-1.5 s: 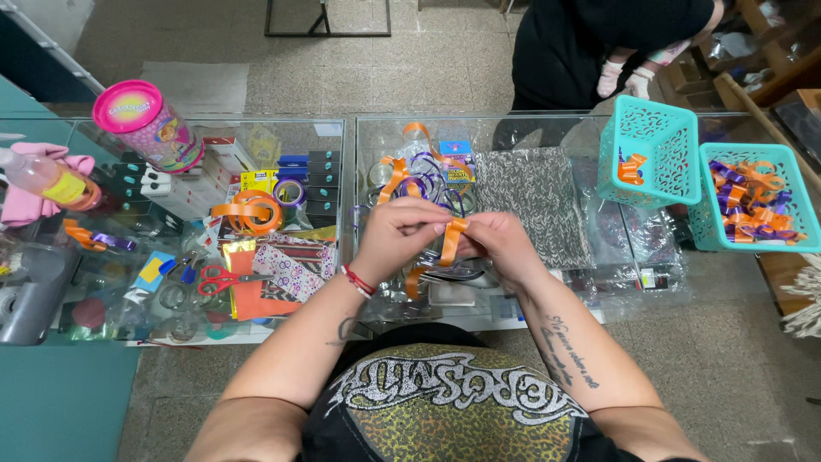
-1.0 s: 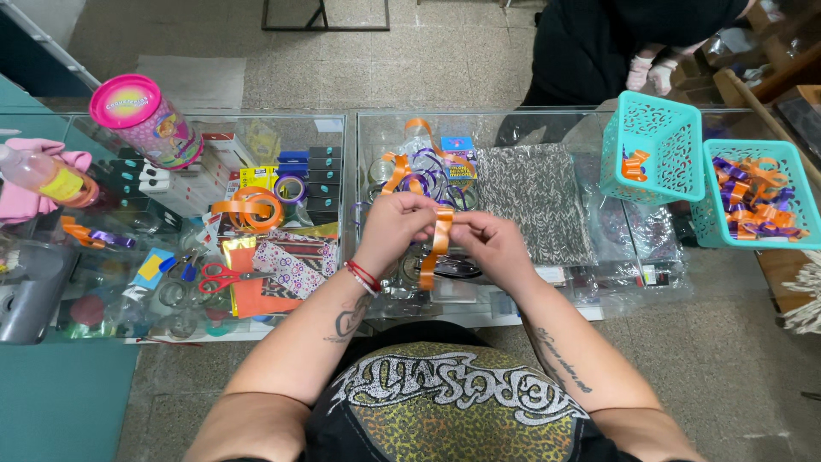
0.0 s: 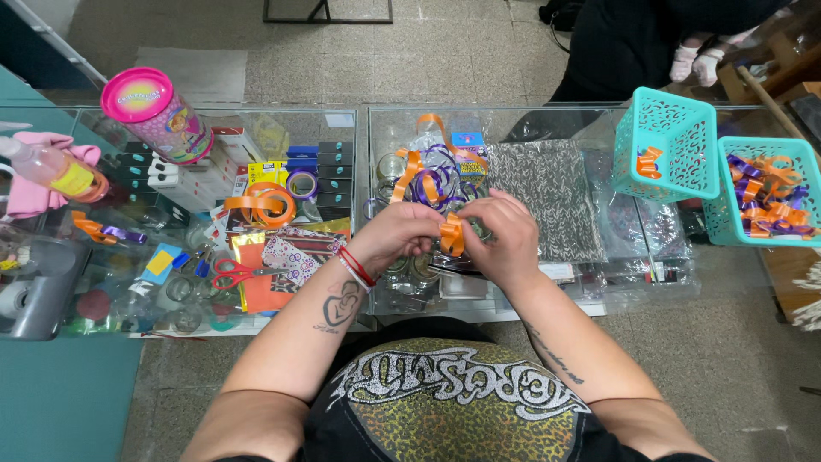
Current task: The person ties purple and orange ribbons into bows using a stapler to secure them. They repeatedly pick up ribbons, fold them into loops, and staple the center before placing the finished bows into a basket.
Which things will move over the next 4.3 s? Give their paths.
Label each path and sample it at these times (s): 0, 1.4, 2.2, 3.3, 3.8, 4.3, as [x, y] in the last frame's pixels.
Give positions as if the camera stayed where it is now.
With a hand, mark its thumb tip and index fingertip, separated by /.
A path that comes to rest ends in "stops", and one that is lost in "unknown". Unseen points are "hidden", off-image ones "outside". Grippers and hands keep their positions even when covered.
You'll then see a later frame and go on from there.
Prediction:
orange ribbon strip: [452, 235] [433, 229] [440, 236] [409, 227] stops
black stapler: [454, 266] [454, 266] [454, 266] [456, 260] [451, 254] [439, 248]
left hand: [443, 230]/[447, 224] [428, 227]/[432, 222] [434, 233]/[438, 226] [407, 225]/[411, 218] stops
right hand: [463, 219]/[459, 217] [443, 233]/[453, 194] [444, 240]/[456, 206] [460, 286]/[468, 238] [450, 257]/[444, 240] [440, 252]/[431, 245]

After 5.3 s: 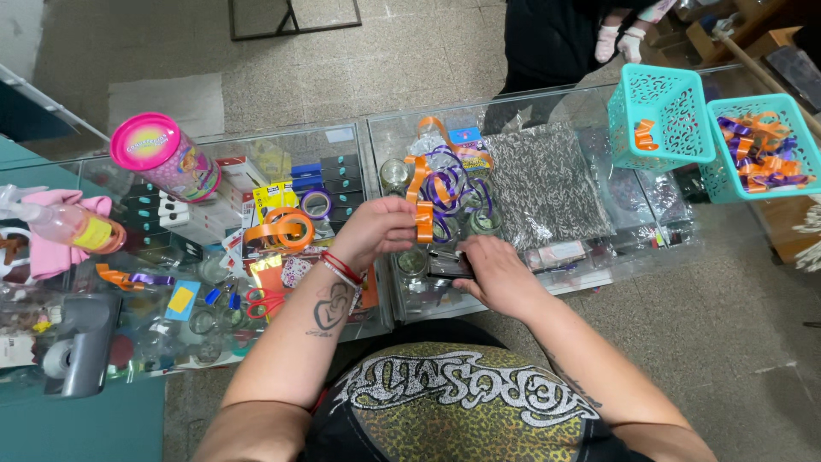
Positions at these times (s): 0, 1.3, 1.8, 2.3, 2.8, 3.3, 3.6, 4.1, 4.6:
orange ribbon strip: [425, 222] [651, 139] [648, 125] stops
purple ribbon strip: hidden hidden hidden [456, 225] [469, 225] [459, 225] [453, 239] [464, 238] [477, 242]
left hand: [415, 221]/[417, 216] [479, 234]/[486, 226] [432, 211]/[436, 206] [442, 224]/[448, 217] [447, 228]/[453, 224] [453, 235]/[456, 226] [453, 214]/[452, 203] [457, 226]/[467, 219] [447, 228]/[472, 229]
right hand: [454, 283]/[461, 250] [630, 158]/[647, 155] [577, 160]/[579, 147] [471, 230]/[475, 227] [471, 236]/[471, 222] [470, 221]/[470, 218] [457, 230]/[453, 225] [468, 217]/[460, 222] [478, 226]/[472, 229]

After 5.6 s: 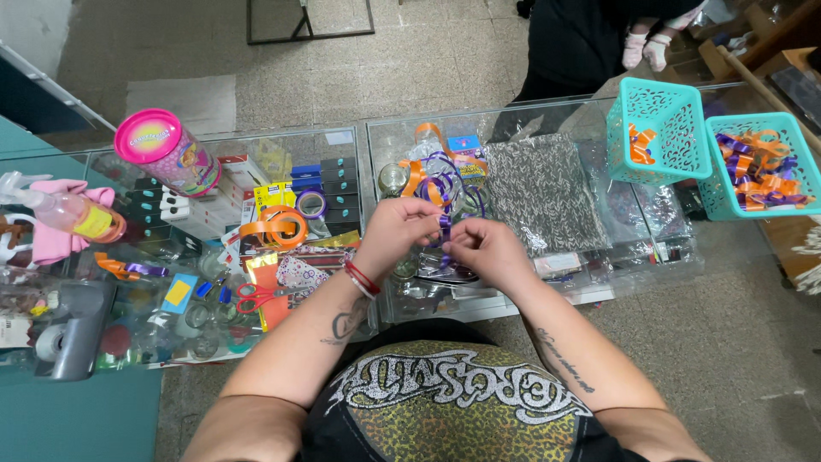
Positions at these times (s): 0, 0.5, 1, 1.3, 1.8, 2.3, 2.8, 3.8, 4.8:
purple ribbon strip: [445, 232] [438, 238] [439, 242] [439, 229] [438, 225] [440, 237] [454, 238] [453, 239] [425, 223]
left hand: [440, 222]/[442, 216] [435, 233]/[440, 231] [440, 240]/[439, 237] [437, 230]/[443, 230] [432, 229]/[438, 229] [440, 234]/[440, 230] [447, 234]/[447, 231] [450, 237]/[450, 225] [425, 217]/[427, 209]
right hand: [450, 251]/[447, 241] [454, 233]/[449, 235] [444, 235]/[449, 229] [447, 229]/[445, 215] [454, 227]/[452, 214] [447, 235]/[446, 228] [455, 235]/[452, 233] [455, 232]/[455, 231] [449, 292]/[447, 255]

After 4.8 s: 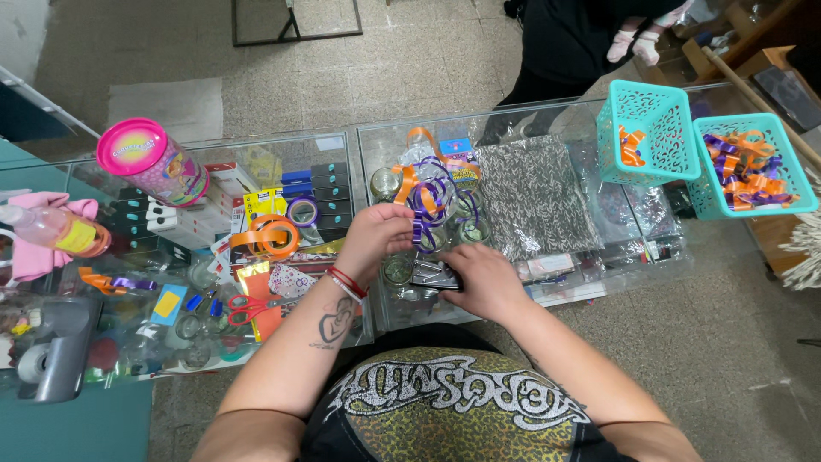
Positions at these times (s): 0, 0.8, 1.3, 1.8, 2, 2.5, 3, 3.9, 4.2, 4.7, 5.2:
black stapler: [436, 275] [447, 249] [443, 248] [442, 251] [439, 251] [432, 272] [441, 276] stops
purple ribbon strip: [418, 230] [418, 240] [418, 242] [419, 243] [412, 236] [415, 238] [445, 256] [635, 150] hidden hidden hidden
purple ribbon strip: hidden hidden hidden hidden hidden hidden hidden hidden hidden [473, 196] [446, 220]
left hand: [417, 224]/[419, 216] [417, 234]/[421, 228] [414, 237]/[417, 229] [415, 238]/[418, 230] [410, 232]/[415, 224] [413, 231]/[418, 227] [445, 246]/[443, 238] [458, 237]/[464, 228] [421, 222]/[424, 213] [414, 227]/[418, 219] [438, 221]/[444, 224]
right hand: [444, 298]/[441, 261] [457, 254]/[440, 249] [452, 254]/[439, 252] [446, 257]/[444, 256] [445, 262]/[438, 245] [436, 290]/[438, 254] [448, 278]/[452, 248] [631, 152]/[638, 141] [549, 175]/[547, 159] [479, 216]/[477, 212] [467, 221]/[460, 218]

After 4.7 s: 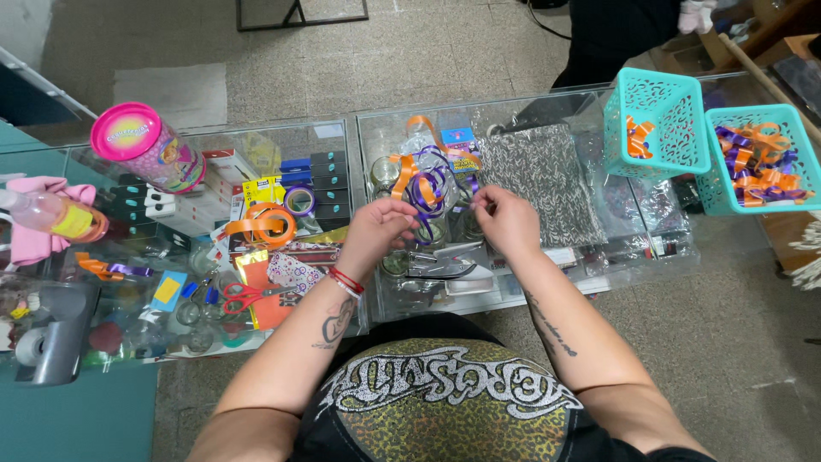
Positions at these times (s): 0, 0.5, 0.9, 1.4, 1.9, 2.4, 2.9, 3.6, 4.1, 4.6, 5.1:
purple ribbon strip: [472, 189] [443, 213] [438, 213] [441, 218] [440, 236] [448, 265] [459, 240] [456, 254] [446, 255] [438, 233] [444, 238]
left hand: [411, 219]/[416, 211] [435, 214]/[441, 217] [438, 224]/[440, 225] [434, 231]/[436, 227] [433, 236]/[436, 233] [442, 233]/[444, 228] [434, 249]/[446, 242] [426, 249]/[441, 242] [440, 242]/[441, 229] [432, 218]/[436, 213] [438, 235]/[442, 231]
right hand: [479, 209]/[476, 205] [464, 215]/[457, 212] [460, 218]/[461, 215] [448, 224]/[445, 204] [442, 231]/[439, 225] [443, 246]/[441, 248] [453, 240]/[446, 245] [454, 243]/[444, 244] [455, 236]/[444, 234] [443, 255]/[437, 242] [454, 231]/[453, 230]

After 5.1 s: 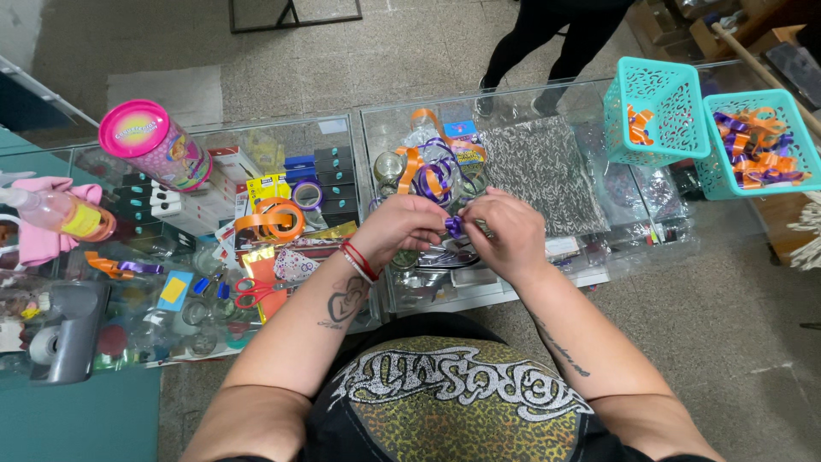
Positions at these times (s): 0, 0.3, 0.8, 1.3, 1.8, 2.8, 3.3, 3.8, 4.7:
purple ribbon strip: [453, 226] [451, 229] [445, 224] [442, 226] [446, 220] [447, 227] [445, 231] [443, 234] [436, 231]
right hand: [463, 218]/[462, 216] [458, 221]/[467, 230] [457, 214]/[455, 198] [451, 226]/[458, 191] [452, 221]/[466, 189] [447, 226]/[456, 201] [447, 229]/[454, 201] [447, 234]/[451, 211] [442, 231]/[444, 223]

